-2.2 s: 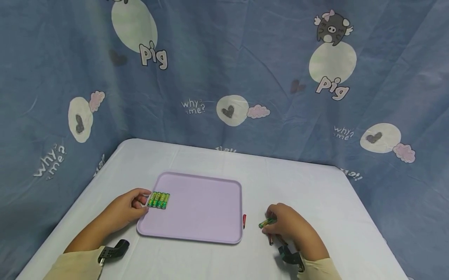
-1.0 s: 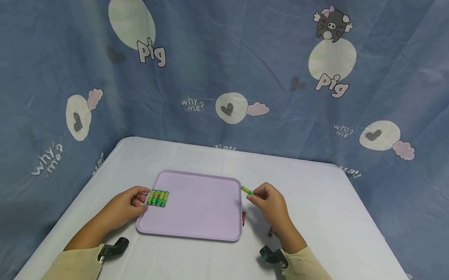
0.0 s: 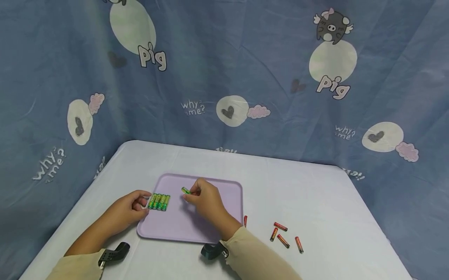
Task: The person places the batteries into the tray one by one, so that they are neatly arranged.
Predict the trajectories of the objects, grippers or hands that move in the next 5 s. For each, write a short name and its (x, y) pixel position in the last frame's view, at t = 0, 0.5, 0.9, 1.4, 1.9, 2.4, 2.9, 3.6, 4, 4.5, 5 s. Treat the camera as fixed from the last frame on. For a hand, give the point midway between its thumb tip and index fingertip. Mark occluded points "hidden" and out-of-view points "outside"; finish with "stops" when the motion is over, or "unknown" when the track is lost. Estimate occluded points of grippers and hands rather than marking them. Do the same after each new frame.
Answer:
green and yellow battery: (187, 191) (173, 202) stops
red and black battery: (246, 222) (246, 222) (246, 222) (246, 222) (246, 222) (246, 222) (246, 222) (246, 222) (246, 222) (247, 221) (241, 203)
right hand: (181, 196) (170, 208) (166, 209) (163, 210) (164, 209) (164, 209) (191, 212) (236, 212) (238, 219) (240, 219) (235, 202)

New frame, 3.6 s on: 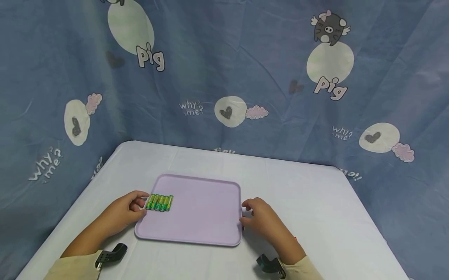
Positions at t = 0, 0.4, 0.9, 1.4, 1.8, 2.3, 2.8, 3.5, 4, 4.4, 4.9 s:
red and black battery: (244, 223) (244, 223) (245, 221) (240, 203) (217, 199) (190, 197) (175, 202) stops
right hand: (234, 212) (236, 219) (238, 219) (233, 202) (210, 198) (184, 197) (169, 203) (166, 205) (182, 204) (235, 211) (277, 231)

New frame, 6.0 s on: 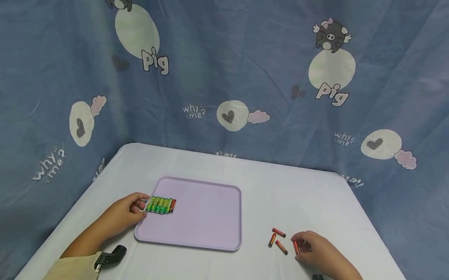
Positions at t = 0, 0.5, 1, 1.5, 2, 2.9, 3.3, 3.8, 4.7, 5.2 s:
red and black battery: (296, 247) (284, 232) (245, 210) (198, 204) (181, 205) (175, 206) stops
right hand: (286, 249) (273, 231) (235, 210) (191, 205) (173, 206) (168, 209) (183, 207) (231, 213) (267, 230) (266, 229)

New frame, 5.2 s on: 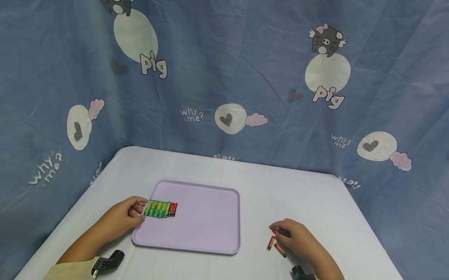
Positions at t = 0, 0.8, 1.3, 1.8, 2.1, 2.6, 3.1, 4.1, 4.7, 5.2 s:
red and black battery: (276, 233) (267, 222) (232, 207) (197, 205) (185, 209) (177, 208) stops
right hand: (264, 231) (256, 218) (223, 205) (188, 203) (177, 208) (171, 208) (171, 207) (173, 205) (214, 210) (260, 230)

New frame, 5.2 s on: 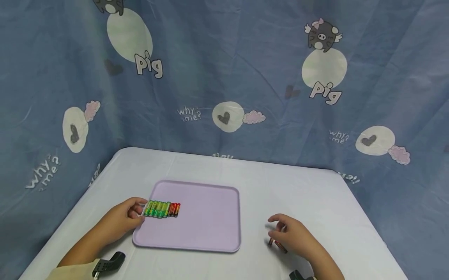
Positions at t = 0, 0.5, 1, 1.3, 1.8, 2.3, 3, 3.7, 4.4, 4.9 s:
red and black battery: (281, 247) (281, 247) (279, 244) (280, 242) (267, 225) (238, 203) (196, 198) (180, 208) stops
right hand: (260, 227) (271, 245) (270, 244) (271, 240) (258, 221) (230, 202) (189, 197) (173, 210) (172, 208) (174, 206)

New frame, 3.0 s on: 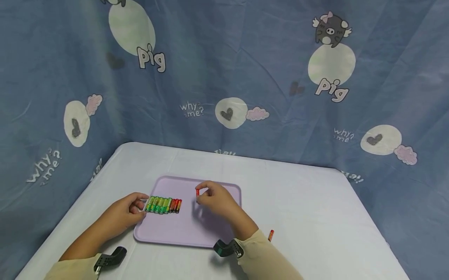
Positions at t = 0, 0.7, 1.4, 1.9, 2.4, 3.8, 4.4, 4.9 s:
red and black battery: (198, 195) (182, 205) stops
right hand: (191, 194) (175, 206) (174, 204) (176, 202) (191, 196) (263, 222) (262, 229) (265, 231)

